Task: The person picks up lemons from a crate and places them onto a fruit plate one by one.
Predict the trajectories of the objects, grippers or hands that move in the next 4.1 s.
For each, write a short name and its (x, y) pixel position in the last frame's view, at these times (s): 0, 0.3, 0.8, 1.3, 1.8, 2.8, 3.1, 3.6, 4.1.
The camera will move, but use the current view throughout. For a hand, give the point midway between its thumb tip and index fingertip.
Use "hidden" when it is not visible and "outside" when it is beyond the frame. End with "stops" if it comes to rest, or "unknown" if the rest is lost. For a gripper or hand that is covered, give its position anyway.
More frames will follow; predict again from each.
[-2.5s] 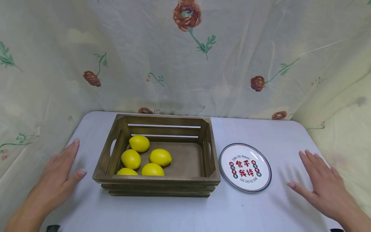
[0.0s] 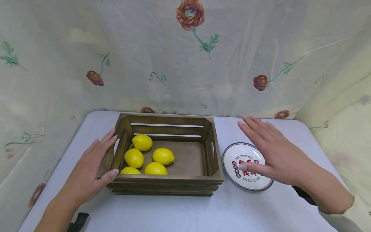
yellow lemon: (163, 157) (163, 157) (163, 157) (163, 157) (163, 157) (163, 159) (164, 160) (165, 162) (165, 166)
right hand: (241, 144) (226, 141) (193, 136) (171, 143) (166, 153) (173, 155) (171, 153) (173, 155) (171, 159)

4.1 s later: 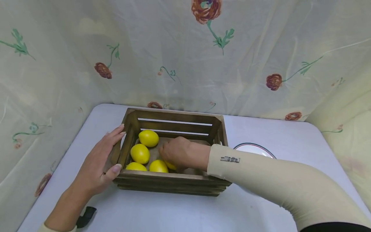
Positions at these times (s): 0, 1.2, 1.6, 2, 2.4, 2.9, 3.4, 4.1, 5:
yellow lemon: (172, 164) (166, 159) (174, 157) (182, 152) (190, 151) (206, 156) (225, 163) (250, 163) (262, 163)
right hand: (178, 157) (173, 157) (179, 154) (188, 151) (194, 149) (208, 155) (224, 161) (244, 161) (258, 162)

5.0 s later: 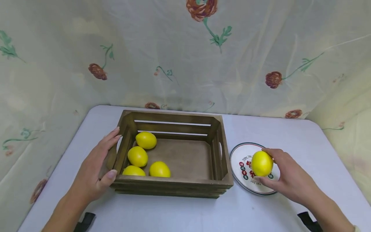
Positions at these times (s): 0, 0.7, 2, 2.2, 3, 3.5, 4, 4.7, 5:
yellow lemon: (262, 164) (262, 166) (259, 166) (258, 166) (249, 159) stops
right hand: (259, 162) (259, 164) (255, 164) (256, 164) (254, 164) (254, 161) (255, 158) (251, 150) (235, 141)

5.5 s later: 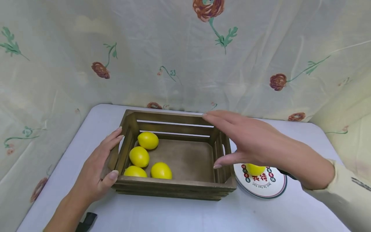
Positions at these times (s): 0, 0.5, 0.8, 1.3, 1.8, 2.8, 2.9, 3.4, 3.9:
right hand: (211, 140) (180, 149) (168, 156) (164, 167) (168, 167) (165, 166) stops

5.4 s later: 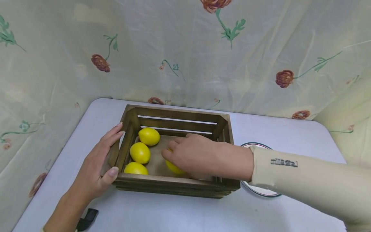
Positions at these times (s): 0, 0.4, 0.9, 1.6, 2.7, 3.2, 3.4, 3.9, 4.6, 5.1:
yellow lemon: (175, 164) (183, 160) (197, 156) (233, 147) (280, 158) (279, 165) (278, 167) (276, 169) (273, 165) (268, 163)
right hand: (181, 156) (188, 155) (199, 151) (231, 147) (273, 156) (274, 164) (273, 164) (270, 165) (269, 163) (271, 161)

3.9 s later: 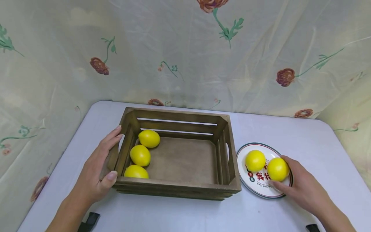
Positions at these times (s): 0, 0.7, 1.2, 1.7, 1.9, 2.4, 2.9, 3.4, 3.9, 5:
yellow lemon: (278, 169) (275, 166) (270, 164) (270, 164) (270, 164) (270, 164) (270, 164) (270, 164) (270, 164) hidden
right hand: (273, 166) (271, 163) (273, 162) (272, 158) (270, 158) (264, 159) (262, 158) (257, 156) (248, 153) (216, 151)

